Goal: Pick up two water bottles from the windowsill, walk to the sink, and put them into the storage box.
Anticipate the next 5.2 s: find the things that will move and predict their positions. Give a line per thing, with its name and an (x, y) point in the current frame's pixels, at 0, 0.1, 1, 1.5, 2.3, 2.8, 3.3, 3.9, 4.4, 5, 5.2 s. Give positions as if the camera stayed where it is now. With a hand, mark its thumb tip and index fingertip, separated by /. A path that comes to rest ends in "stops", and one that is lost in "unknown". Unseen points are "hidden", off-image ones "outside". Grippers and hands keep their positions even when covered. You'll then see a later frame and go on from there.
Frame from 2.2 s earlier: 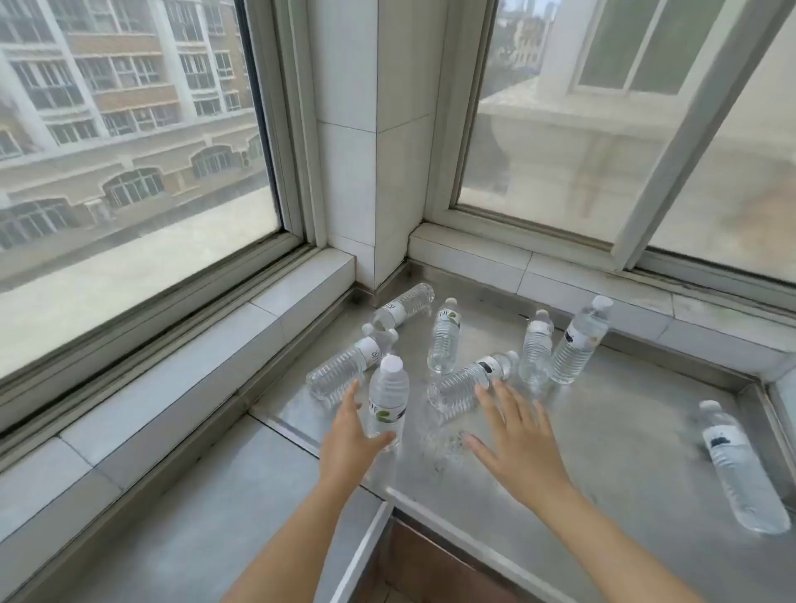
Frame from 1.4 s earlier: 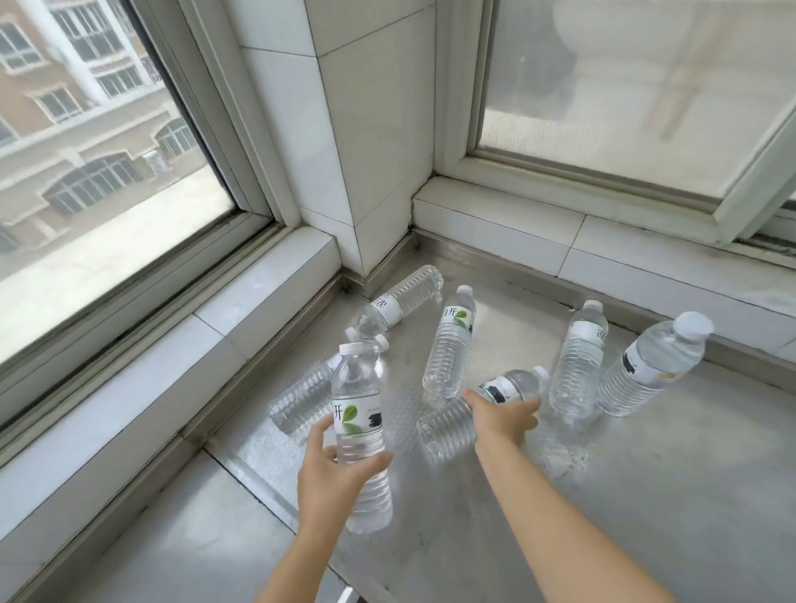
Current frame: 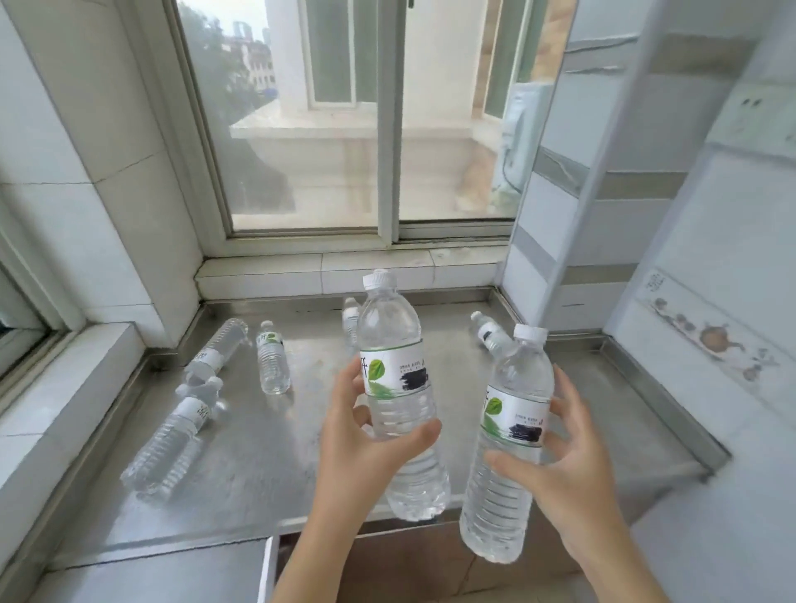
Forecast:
clear water bottle with white cap: (400, 394) (457, 413) hidden hidden hidden hidden hidden hidden hidden hidden hidden
clear water bottle with white cap: (510, 441) (575, 480) hidden hidden hidden hidden hidden hidden hidden hidden hidden
left hand: (440, 437)/(388, 357) (500, 462)/(443, 368) unknown
right hand: (481, 464)/(543, 366) (539, 500)/(617, 399) unknown

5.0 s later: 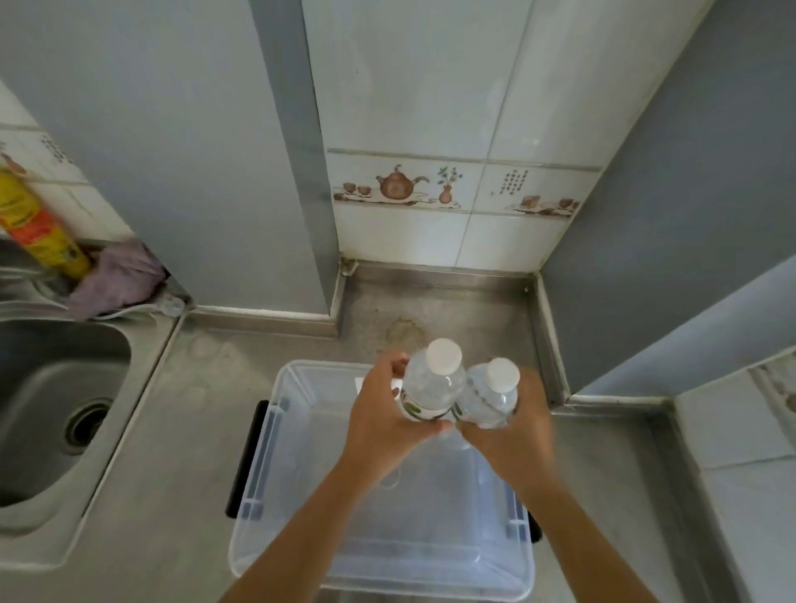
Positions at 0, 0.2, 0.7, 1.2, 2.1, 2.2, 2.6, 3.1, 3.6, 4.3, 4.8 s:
clear water bottle with white cap: (430, 385) (429, 389) (427, 391) (442, 421) hidden hidden hidden hidden hidden hidden hidden
clear water bottle with white cap: (485, 398) (486, 399) (482, 402) (481, 421) hidden hidden hidden hidden hidden hidden hidden
left hand: (450, 429)/(417, 369) (453, 431)/(419, 370) (449, 430)/(414, 370) (462, 447)/(446, 377) unknown
right hand: (455, 419)/(487, 372) (462, 420)/(484, 374) (463, 425)/(501, 367) (606, 523)/(625, 472) unknown

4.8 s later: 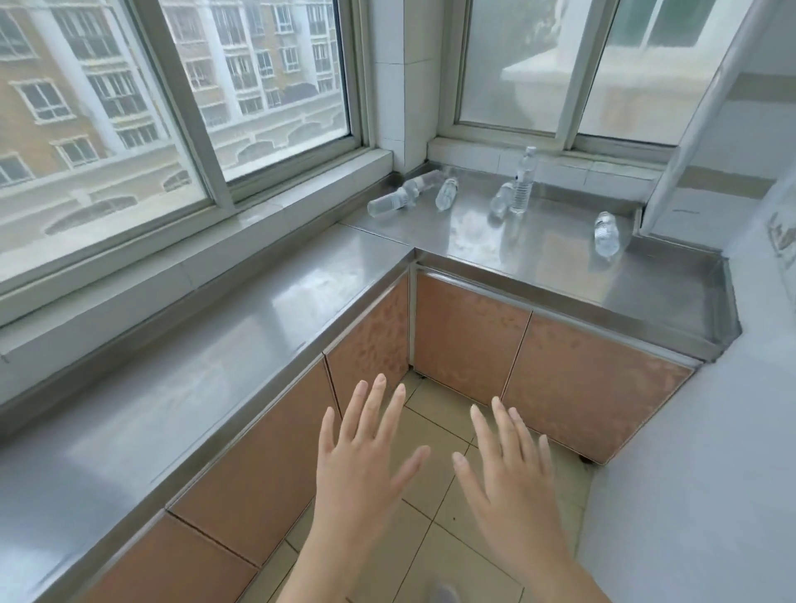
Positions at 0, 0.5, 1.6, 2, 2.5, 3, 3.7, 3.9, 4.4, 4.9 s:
clear water bottle with white cap: (522, 182) (522, 182) (522, 182) (522, 182) (522, 182) (521, 179) (568, 176) (589, 183) (638, 246) (677, 388)
clear water bottle with white cap: (606, 235) (606, 235) (606, 235) (603, 232) (601, 231) (585, 206) (611, 199) (632, 209) (678, 291) (693, 508)
left hand: (424, 447)/(397, 392) (467, 289)/(446, 265) (564, 197)/(549, 194) (563, 200)/(544, 206) (539, 196)/(518, 182) (532, 186)/(518, 170) (572, 173)/(568, 169) (592, 177)/(595, 174) (636, 241)/(660, 232) (655, 385)/(755, 380)
right hand: (463, 449)/(474, 411) (497, 287)/(504, 269) (588, 221)/(600, 215) (596, 232)/(612, 220) (592, 226)/(614, 218) (574, 201)/(593, 194) (593, 193)/(623, 184) (608, 204)/(646, 193) (636, 273)/(706, 277) (624, 435)/(746, 522)

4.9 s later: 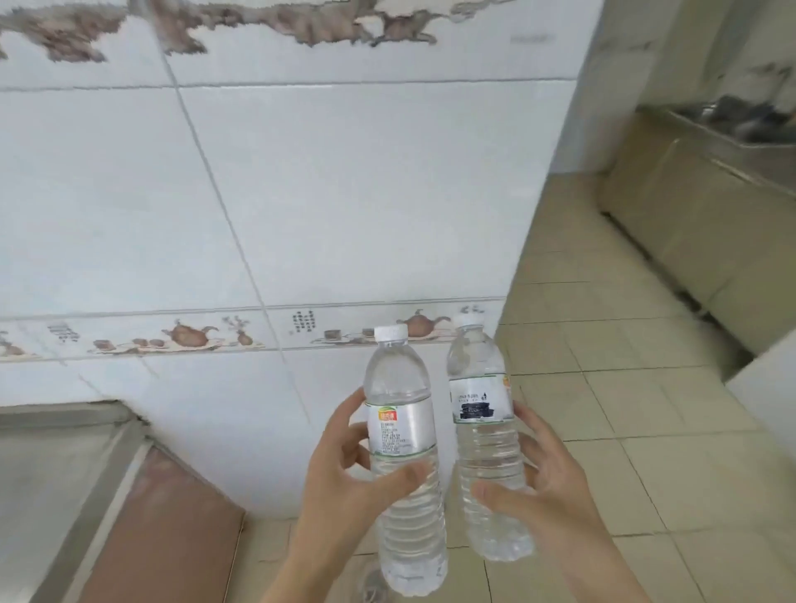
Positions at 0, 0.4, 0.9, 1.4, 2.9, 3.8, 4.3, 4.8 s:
clear water bottle with white cap: (404, 455) (639, 393) outside outside outside outside outside outside
clear water bottle with white cap: (486, 435) (732, 397) outside outside outside outside outside outside
left hand: (427, 479)/(376, 389) (669, 413)/(629, 338) outside outside outside outside outside outside
right hand: (475, 502)/(498, 403) (694, 451)/(742, 388) outside outside outside outside outside outside

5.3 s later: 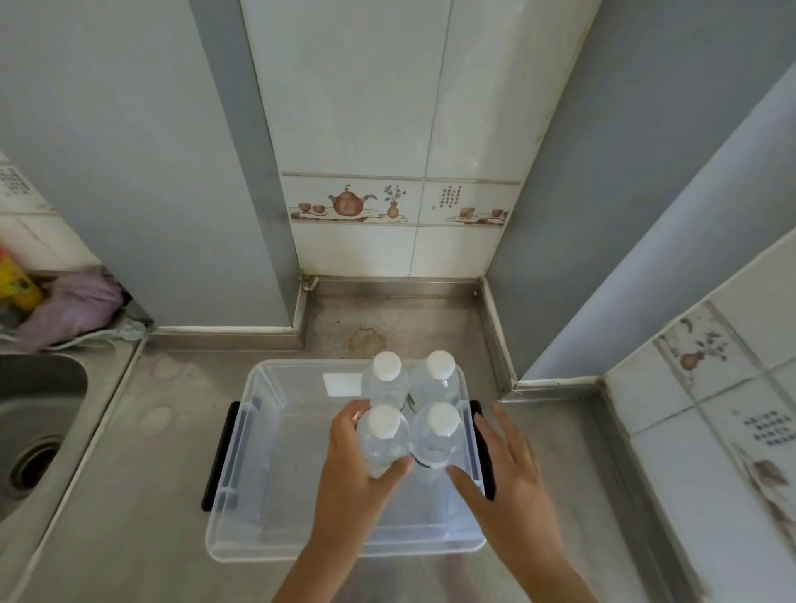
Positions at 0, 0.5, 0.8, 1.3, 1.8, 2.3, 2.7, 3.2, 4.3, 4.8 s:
clear water bottle with white cap: (383, 438) (365, 418) (365, 418) hidden hidden hidden hidden hidden hidden hidden
left hand: (416, 460)/(372, 405) (495, 559)/(458, 469) outside unknown
right hand: (450, 464)/(476, 408) outside/(646, 562) outside unknown

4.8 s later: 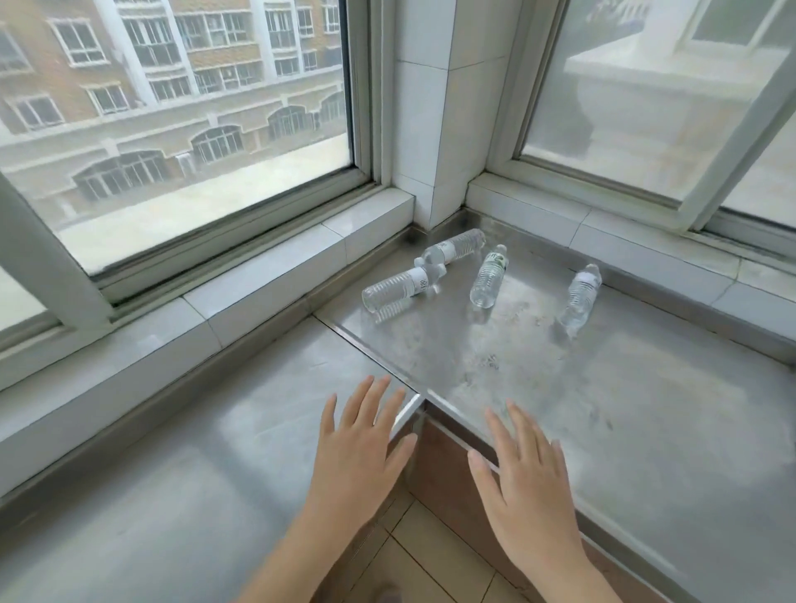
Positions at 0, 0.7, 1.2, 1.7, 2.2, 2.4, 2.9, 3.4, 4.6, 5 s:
clear water bottle with white cap: (400, 287) (400, 287) (409, 285) (423, 283) (390, 258) (354, 268) (149, 422) hidden hidden hidden
clear water bottle with white cap: (489, 279) (489, 279) (489, 275) (488, 281) (453, 259) (418, 260) (275, 367) outside hidden hidden
left hand: (410, 434)/(398, 399) (408, 303)/(405, 274) (407, 293)/(404, 273) (433, 292)/(416, 277) (413, 266)/(382, 259) (382, 275)/(343, 265) (212, 434)/(112, 416) unknown
right hand: (481, 451)/(486, 404) (467, 290)/(477, 278) (481, 272)/(497, 258) (482, 271)/(503, 261) (452, 255)/(457, 237) (420, 264)/(420, 230) (284, 400)/(257, 329) unknown

